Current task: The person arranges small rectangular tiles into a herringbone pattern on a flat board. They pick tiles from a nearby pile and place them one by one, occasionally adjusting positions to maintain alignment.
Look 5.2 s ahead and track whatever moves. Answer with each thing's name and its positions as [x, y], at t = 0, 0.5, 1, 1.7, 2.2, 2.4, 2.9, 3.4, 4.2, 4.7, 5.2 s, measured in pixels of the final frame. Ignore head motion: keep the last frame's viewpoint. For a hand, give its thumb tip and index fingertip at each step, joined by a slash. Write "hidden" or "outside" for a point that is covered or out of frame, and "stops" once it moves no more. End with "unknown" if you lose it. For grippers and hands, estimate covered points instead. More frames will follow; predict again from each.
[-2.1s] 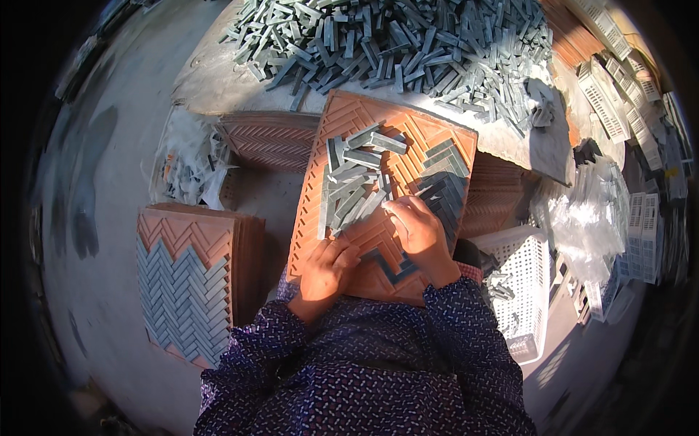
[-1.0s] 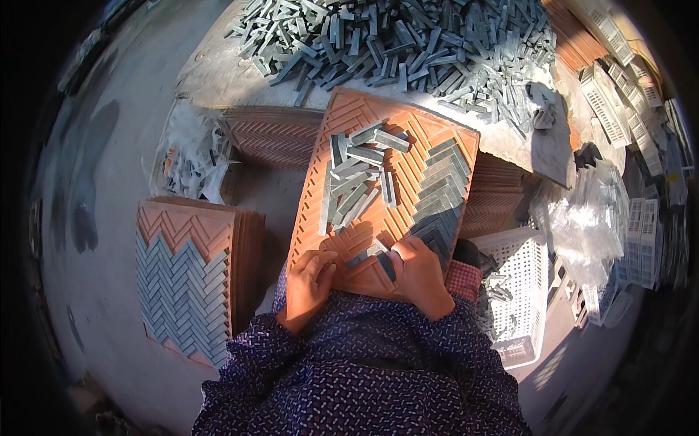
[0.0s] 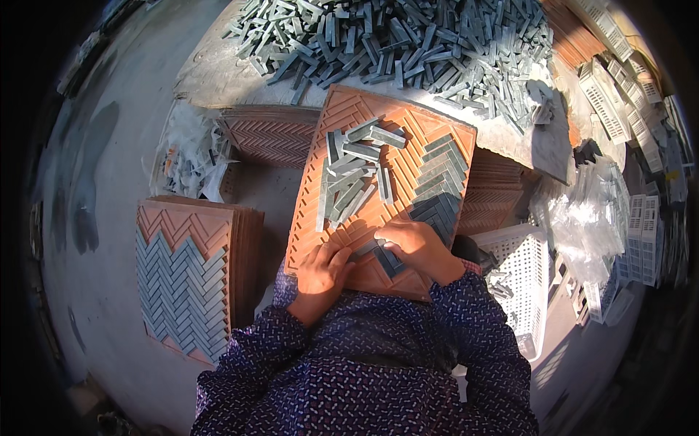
gray rectangular tile: [363, 251] [359, 251] [364, 251] [372, 255] [377, 257] [380, 259] [383, 252] hidden hidden hidden hidden
gray rectangular tile: hidden hidden hidden hidden hidden [434, 253] [395, 264] [403, 245] [415, 212] [433, 258] hidden
left hand: [349, 267]/[349, 251] [340, 265]/[338, 254] [357, 263]/[353, 243] [370, 270]/[379, 256] [376, 276]/[382, 256] [380, 277]/[386, 260] [391, 278]/[400, 260] [185, 172]/[197, 166] [338, 199]/[339, 184] [329, 195]/[329, 178] [326, 230]/[326, 224]
right hand: [389, 247]/[377, 232] [437, 243]/[436, 230] [453, 254]/[453, 250] [438, 266]/[444, 261] [438, 267]/[444, 264] [443, 267]/[447, 267] [402, 282]/[409, 283] [403, 276]/[404, 276] [427, 221]/[421, 217] [444, 270]/[449, 267] [440, 268]/[442, 263]

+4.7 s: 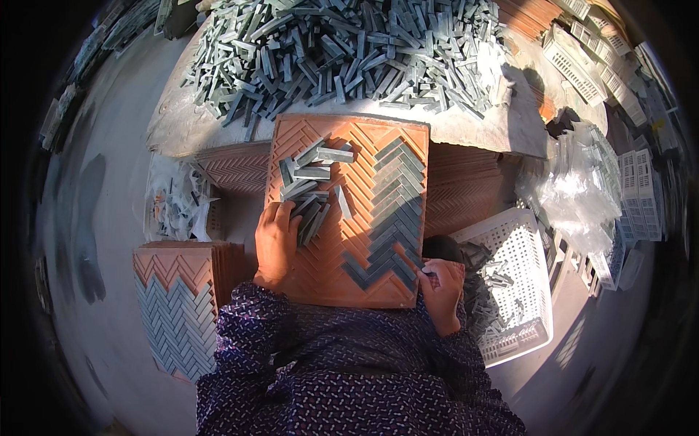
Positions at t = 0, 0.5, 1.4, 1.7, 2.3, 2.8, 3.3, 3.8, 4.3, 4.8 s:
gray rectangular tile: [343, 202] [343, 202] [343, 202] [343, 202] [343, 202] [347, 198] [362, 248] [356, 250] stops
gray rectangular tile: [307, 227] [305, 235] [335, 266] stops
gray rectangular tile: hidden hidden [313, 230] [313, 230] [313, 230] [316, 242] [318, 254] [321, 266] [323, 263] [332, 260]
left hand: [296, 219]/[291, 204] [296, 253]/[296, 247] [322, 278]/[323, 269] [320, 277]/[321, 267] [327, 280]/[325, 269] [310, 247]/[307, 231] [315, 229]/[310, 216] [315, 271]/[323, 265] [320, 278]/[321, 258] [318, 268]/[320, 258]
right hand: [423, 273]/[427, 269] [419, 271]/[419, 266] [412, 258]/[413, 253] [424, 264]/[426, 261] [396, 254]/[398, 249] [350, 211]/[356, 197] [367, 258]/[369, 244] [366, 257]/[364, 243] [363, 254]/[351, 234] [369, 264]/[365, 244]

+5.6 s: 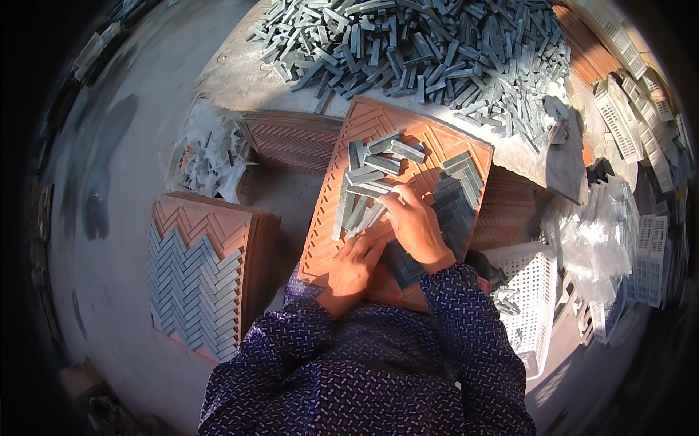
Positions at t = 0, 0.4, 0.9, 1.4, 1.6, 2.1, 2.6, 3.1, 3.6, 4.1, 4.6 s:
gray rectangular tile: [379, 210] [402, 231] [404, 237] hidden hidden hidden hidden hidden hidden hidden hidden
gray rectangular tile: [376, 189] [376, 189] [376, 189] [376, 189] [376, 189] [376, 189] [377, 192] [403, 206] [406, 229] [412, 228] [405, 226]
gray rectangular tile: hidden hidden hidden hidden hidden hidden hidden hidden [398, 215] [415, 198] [415, 198]
left hand: [369, 258]/[380, 240] [364, 231]/[367, 218] [367, 244]/[367, 236] [369, 252]/[369, 244] [369, 250]/[370, 242] [374, 250]/[375, 238] [366, 238]/[361, 223] [368, 241]/[366, 227] [378, 238]/[378, 227] stops
right hand: [391, 210]/[387, 203] [411, 238]/[413, 231] [408, 240]/[403, 221] [412, 246]/[408, 228] [409, 242]/[406, 226] [398, 222]/[396, 213] [390, 213]/[388, 203] [411, 217]/[417, 206] [419, 240]/[422, 234] [416, 237]/[421, 232] [409, 232]/[413, 222]

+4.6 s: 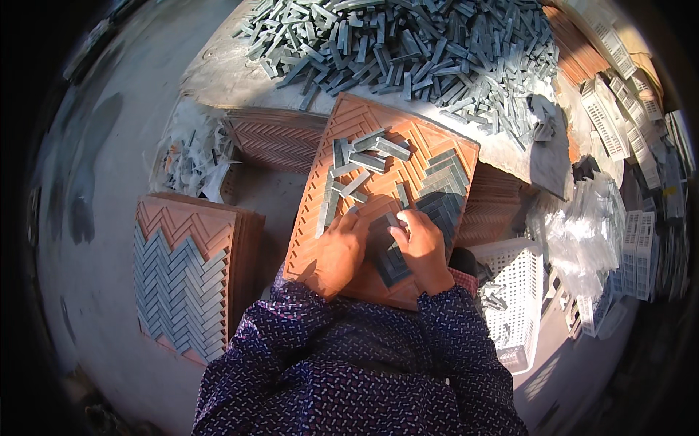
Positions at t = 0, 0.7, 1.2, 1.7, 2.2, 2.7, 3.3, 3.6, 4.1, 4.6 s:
gray rectangular tile: [402, 195] [402, 195] [402, 195] [403, 191] [393, 201] [395, 206] [386, 207] hidden hidden hidden
gray rectangular tile: hidden hidden hidden hidden hidden hidden [373, 179] [373, 179] [373, 175] [407, 199]
left hand: [364, 235]/[367, 224] [359, 244]/[363, 225] [359, 243]/[363, 226] [344, 228]/[345, 222] [348, 229]/[349, 223] [346, 206]/[343, 188] [345, 201]/[343, 187] [362, 226]/[365, 212] [367, 220]/[372, 208] [370, 214]/[380, 204]
right hand: [396, 228]/[400, 218] [398, 218]/[399, 210] [400, 217]/[399, 206] [402, 197]/[410, 186] [393, 210]/[391, 188] [394, 217]/[394, 197] [387, 209]/[382, 199] [390, 207]/[385, 194] [379, 182]/[379, 168] [410, 204]/[407, 194]

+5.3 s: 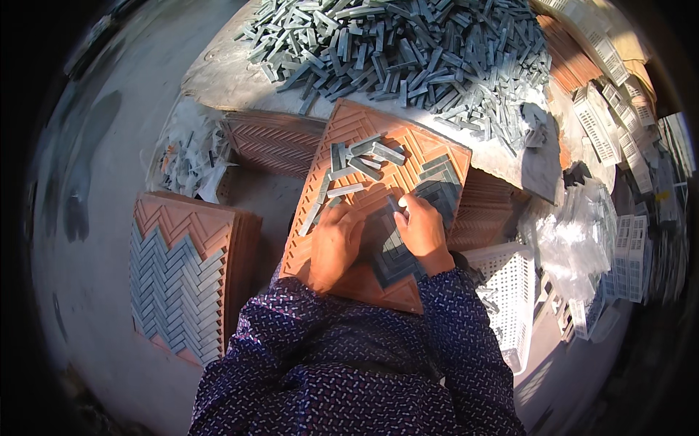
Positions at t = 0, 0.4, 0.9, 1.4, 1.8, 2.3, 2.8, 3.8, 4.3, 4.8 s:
gray rectangular tile: [365, 168] [365, 168] [365, 168] [364, 165] [369, 183] [383, 199] hidden hidden hidden hidden
gray rectangular tile: [345, 190] [345, 190] [346, 188] [341, 198] [337, 205] [344, 210] [365, 193] hidden hidden hidden
gray rectangular tile: [388, 154] [388, 154] [388, 154] [388, 154] [388, 154] [388, 154] [388, 154] [388, 154] [385, 152] [401, 192]
left hand: [359, 224]/[361, 217] [355, 222]/[358, 214] [341, 201]/[343, 185] [339, 198]/[340, 186] [332, 218]/[328, 209] [335, 225]/[331, 211] [353, 205]/[348, 193] [360, 206]/[360, 198] [367, 199]/[372, 191] [358, 215]/[361, 209]
right hand: [397, 213]/[403, 204] [393, 203]/[402, 196] [390, 196]/[398, 188] [377, 179]/[380, 163] [382, 190]/[380, 178] [382, 207]/[381, 199] [390, 198]/[390, 187] [403, 190]/[404, 184] [392, 158]/[393, 146] [407, 196]/[406, 183]

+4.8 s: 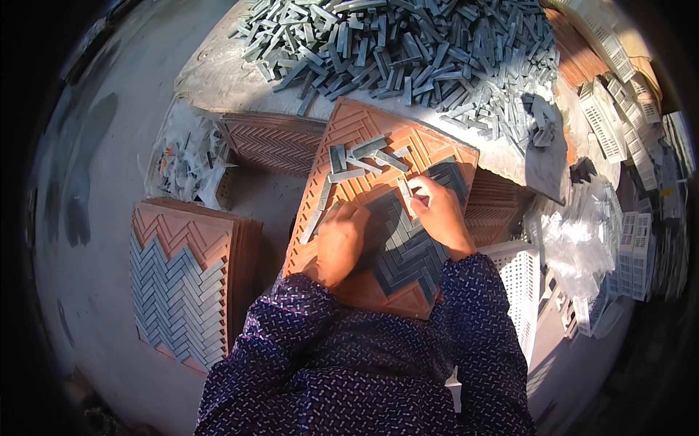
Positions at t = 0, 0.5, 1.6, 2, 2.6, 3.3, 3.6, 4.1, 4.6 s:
gray rectangular tile: [392, 161] [392, 161] [401, 168] [404, 181] hidden hidden hidden hidden hidden
left hand: [362, 219]/[364, 213] [356, 218]/[358, 213] [357, 174]/[361, 162] [365, 169]/[365, 161] [372, 197]/[372, 183] [369, 188]/[372, 183] [376, 184]/[378, 179] [364, 157]/[366, 136] [360, 155]/[364, 143]
right hand: [412, 199]/[411, 185] [405, 196]/[407, 183] [400, 176]/[405, 161] [406, 189]/[402, 167] [428, 240]/[431, 216] [437, 261]/[441, 244] [421, 206]/[422, 193] [397, 161]/[399, 150] [410, 164]/[415, 147]

